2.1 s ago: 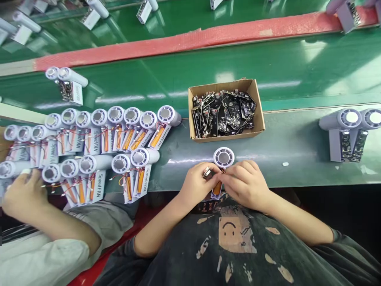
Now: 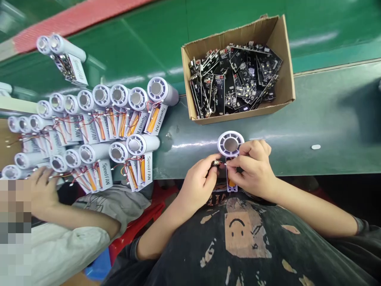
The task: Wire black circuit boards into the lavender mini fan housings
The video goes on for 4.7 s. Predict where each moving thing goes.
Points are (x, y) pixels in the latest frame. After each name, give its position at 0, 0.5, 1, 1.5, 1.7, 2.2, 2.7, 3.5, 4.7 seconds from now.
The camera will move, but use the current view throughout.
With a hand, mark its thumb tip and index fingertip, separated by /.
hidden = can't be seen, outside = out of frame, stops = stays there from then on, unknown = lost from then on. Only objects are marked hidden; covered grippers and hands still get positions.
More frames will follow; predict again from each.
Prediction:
black circuit board: (215, 164) (221, 165) (214, 165) (213, 165) (212, 165) (215, 171) (214, 169) (222, 168) (218, 172)
left hand: (214, 168)/(222, 157) (217, 169)/(225, 160) (215, 167)/(221, 157) (215, 163)/(219, 161) (215, 163)/(218, 161) (218, 175)/(224, 162) (216, 172)/(222, 161) (218, 172)/(222, 174) (216, 179)/(224, 164)
right hand: (231, 160)/(231, 168) (229, 159)/(231, 169) (228, 160)/(225, 158) (244, 165)/(248, 149) (240, 167)/(244, 163) (242, 162)/(241, 162) (228, 174)/(224, 176) (228, 169)/(225, 172) (230, 165)/(238, 177)

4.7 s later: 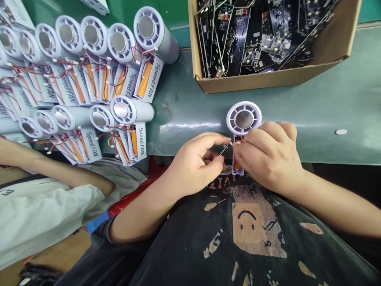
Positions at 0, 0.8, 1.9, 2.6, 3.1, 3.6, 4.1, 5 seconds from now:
black circuit board: (224, 151) (215, 160) (223, 150) (224, 150) (229, 153) (230, 152) (231, 158) (257, 166)
left hand: (220, 158)/(231, 143) (226, 154)/(231, 144) (223, 157)/(231, 142) (225, 156)/(230, 142) (231, 161)/(238, 146) (231, 158)/(237, 146) (232, 164)/(241, 153) (239, 155)/(251, 141)
right hand: (239, 145)/(245, 158) (238, 146)/(245, 158) (243, 147)/(251, 138) (245, 146)/(240, 149) (244, 143)/(241, 149) (244, 143)/(243, 147) (242, 147)/(242, 152) (251, 161)/(251, 170)

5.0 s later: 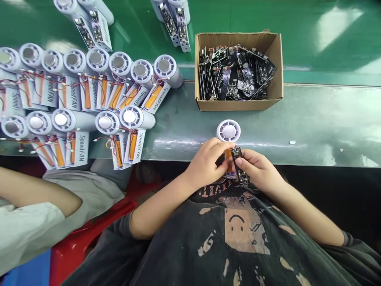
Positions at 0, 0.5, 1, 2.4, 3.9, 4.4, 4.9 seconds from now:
black circuit board: (239, 164) (236, 168) (237, 165) (229, 159) (234, 157) (236, 157) (237, 153)
left hand: (226, 158)/(235, 146) (222, 154)/(234, 151) (225, 159)/(235, 151) (219, 154)/(223, 153) (221, 158)/(225, 151) (220, 161)/(226, 154) (225, 156)/(228, 148)
right hand: (234, 159)/(235, 168) (230, 161)/(230, 168) (232, 168)/(231, 166) (233, 164)/(230, 168) (232, 159)/(232, 163) (234, 155)/(235, 163) (235, 152)/(236, 159)

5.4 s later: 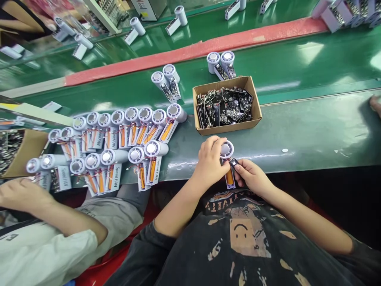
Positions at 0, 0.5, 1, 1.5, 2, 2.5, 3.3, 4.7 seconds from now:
lavender mini fan housing: (228, 160) (228, 161) (231, 162) (230, 162) (229, 161) (230, 162) (232, 163) (207, 155)
black circuit board: (236, 165) (237, 165) (237, 167) (239, 168) (240, 167) (241, 165) (244, 166) (240, 166)
left hand: (223, 160)/(226, 140) (223, 164)/(231, 153) (226, 165)/(234, 165) (231, 171)/(233, 167) (233, 165)/(229, 148) (232, 164)/(229, 149) (231, 163)/(234, 160) (239, 168)/(240, 164)
right hand: (233, 164)/(236, 171) (235, 167)/(240, 173) (237, 168)/(240, 174) (240, 169)/(237, 170) (238, 166)/(234, 163) (236, 165)/(233, 161) (242, 171)/(243, 152) (249, 173)/(249, 164)

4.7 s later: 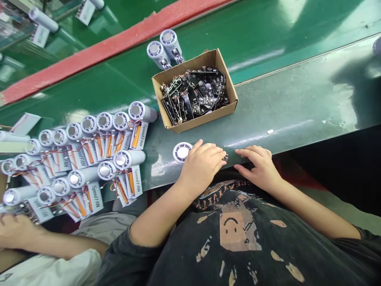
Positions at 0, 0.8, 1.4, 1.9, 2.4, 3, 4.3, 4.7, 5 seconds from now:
lavender mini fan housing: (187, 153) (179, 152) (209, 152) (280, 95) (281, 93) (284, 91) (282, 88) stops
black circuit board: (225, 157) (220, 158) (228, 156) (286, 112) (287, 109) (288, 106) stops
lavender mini fan housing: (113, 178) (113, 178) (113, 178) (113, 178) (113, 178) (113, 178) (153, 156) (182, 155) (183, 156)
lavender mini fan housing: (127, 168) (127, 168) (127, 168) (127, 168) (127, 168) (121, 157) (171, 149) (187, 138) (186, 138)
left hand: (224, 161)/(226, 156) (219, 160)/(219, 155) (197, 168)/(193, 148) (173, 143)/(175, 131) (165, 165)/(167, 159) (149, 149)/(148, 140) (181, 160)/(152, 149) (193, 174)/(167, 158) (165, 180)/(160, 162)
right hand: (237, 163)/(235, 154) (219, 161)/(221, 157) (241, 159)/(242, 155) (279, 123)/(287, 129) (276, 119)/(290, 103) (272, 120)/(292, 100) (271, 120)/(287, 96) (271, 121)/(284, 100) (270, 125)/(283, 104)

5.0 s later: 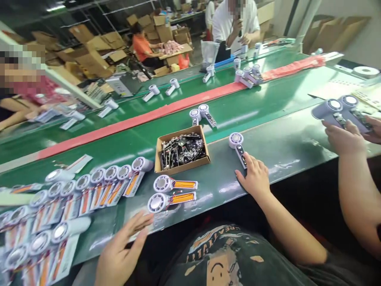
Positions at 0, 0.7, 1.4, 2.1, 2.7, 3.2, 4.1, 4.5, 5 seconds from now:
lavender mini fan housing: (167, 201) (176, 200) (178, 212) (175, 211) (171, 209) (173, 201) (173, 201) (174, 200) (177, 198)
black circuit board: hidden hidden (187, 162) (114, 236) (159, 233) (156, 231) (160, 223) (162, 223) (165, 223)
left hand: (145, 226)/(144, 208) (171, 209)/(174, 201) (176, 218)/(173, 195) (108, 237)/(104, 233) (165, 228)/(166, 227) (165, 222)/(167, 225) (160, 226)/(164, 217) (161, 227)/(167, 214) (164, 227)/(169, 215)
right hand: (239, 169)/(244, 153) (228, 177)/(226, 167) (186, 162)/(191, 159) (187, 207)/(175, 204) (175, 217)/(175, 221) (168, 220)/(167, 220) (169, 214)/(178, 221) stops

